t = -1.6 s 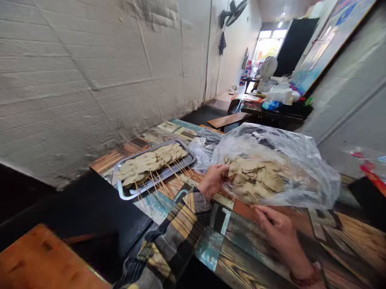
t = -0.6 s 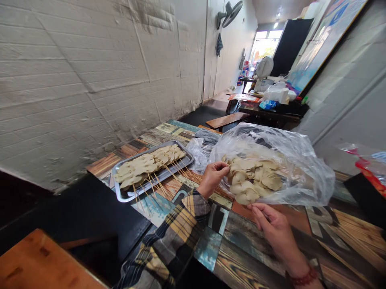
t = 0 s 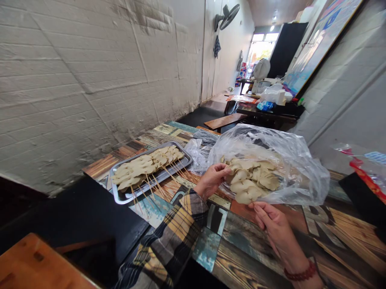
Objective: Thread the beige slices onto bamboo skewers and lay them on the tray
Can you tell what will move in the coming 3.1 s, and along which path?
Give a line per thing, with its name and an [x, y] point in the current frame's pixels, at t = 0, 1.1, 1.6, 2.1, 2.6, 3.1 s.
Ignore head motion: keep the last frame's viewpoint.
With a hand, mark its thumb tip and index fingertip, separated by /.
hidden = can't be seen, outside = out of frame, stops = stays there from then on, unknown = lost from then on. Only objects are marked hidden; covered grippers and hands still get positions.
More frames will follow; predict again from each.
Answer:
bamboo skewer with beige slices: [244, 190] [242, 191] [237, 190] stops
right hand: [254, 206]/[249, 207] [253, 206]/[248, 210] [245, 207]/[239, 206] stops

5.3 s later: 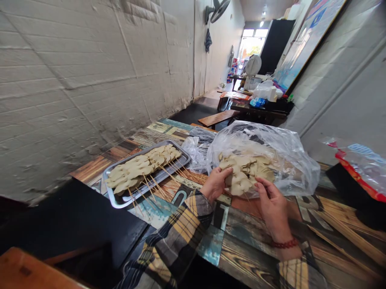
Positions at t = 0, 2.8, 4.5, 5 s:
thin bamboo skewer: hidden [237, 188] [291, 233] [292, 230]
left hand: [236, 168]/[236, 166] [228, 161]/[231, 163] unknown
right hand: [259, 185]/[255, 179] [244, 193]/[237, 189] [300, 245]/[290, 237] [312, 245]/[304, 240]

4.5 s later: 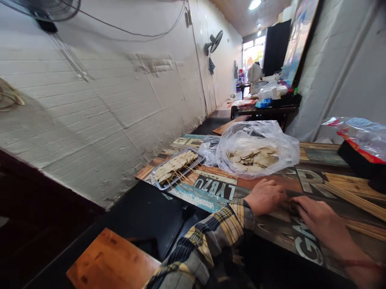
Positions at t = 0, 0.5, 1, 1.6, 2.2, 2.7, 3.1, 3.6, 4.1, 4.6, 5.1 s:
thin bamboo skewer: [289, 201] [292, 199] [256, 174] [246, 161] [247, 160] [246, 160] [241, 162] [240, 166] stops
right hand: [298, 209]/[289, 204] [309, 207]/[305, 206] [276, 178]/[272, 173] [256, 165]/[252, 164] [256, 164]/[251, 164] [255, 168]/[250, 164] [250, 170]/[245, 166] [249, 176]/[243, 169] stops

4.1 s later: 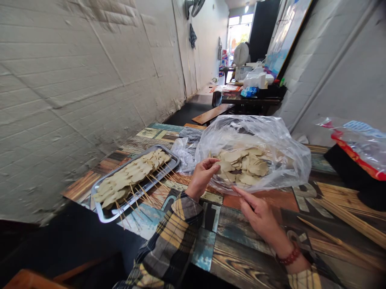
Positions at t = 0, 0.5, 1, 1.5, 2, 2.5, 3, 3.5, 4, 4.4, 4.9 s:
left hand: [223, 166]/[221, 164] [225, 169]/[223, 165] [226, 170]/[224, 169] [226, 170]/[223, 168] [223, 168]/[220, 169] [223, 170]/[220, 171] [225, 170]/[223, 172] [225, 169]/[222, 172] [223, 169]/[220, 171] [223, 168]/[222, 170] [223, 170]/[220, 174]

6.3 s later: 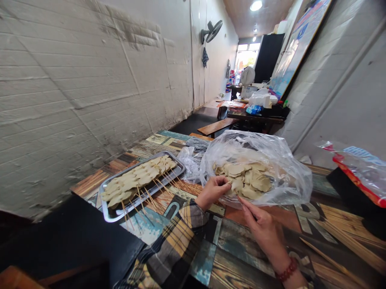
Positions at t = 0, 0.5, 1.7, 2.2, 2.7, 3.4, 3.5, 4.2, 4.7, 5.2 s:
thin bamboo skewer: [236, 194] hidden [249, 191] [252, 190] [252, 188] [247, 191] [247, 192] [246, 194] [235, 201] [234, 201]
beige oval slice: [235, 185] [234, 189] [248, 188] [251, 187] [251, 186] [246, 189] [247, 190] [245, 192] [234, 198] [233, 199]
beige oval slice: hidden hidden hidden hidden [235, 170] [230, 182] [231, 183] [224, 181] [222, 173] [223, 174]
left hand: [234, 185]/[230, 190] [234, 181]/[229, 190] [231, 170]/[231, 172] [233, 170]/[230, 166] [235, 170]/[233, 169] [225, 186]/[231, 181] [225, 187]/[230, 183] [223, 177]/[219, 177] [225, 176]/[220, 171] [224, 177]/[221, 172]

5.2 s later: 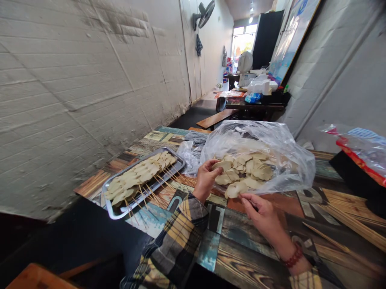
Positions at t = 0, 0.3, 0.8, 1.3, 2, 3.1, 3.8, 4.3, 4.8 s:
beige oval slice: [223, 166] [223, 165] [226, 169] [226, 170] [224, 171] [227, 172] [230, 175] stops
left hand: [224, 169]/[221, 164] [225, 170]/[222, 166] [228, 173]/[227, 171] [227, 171]/[223, 168] [224, 170]/[220, 170] [228, 172]/[225, 173] [233, 174]/[233, 172] stops

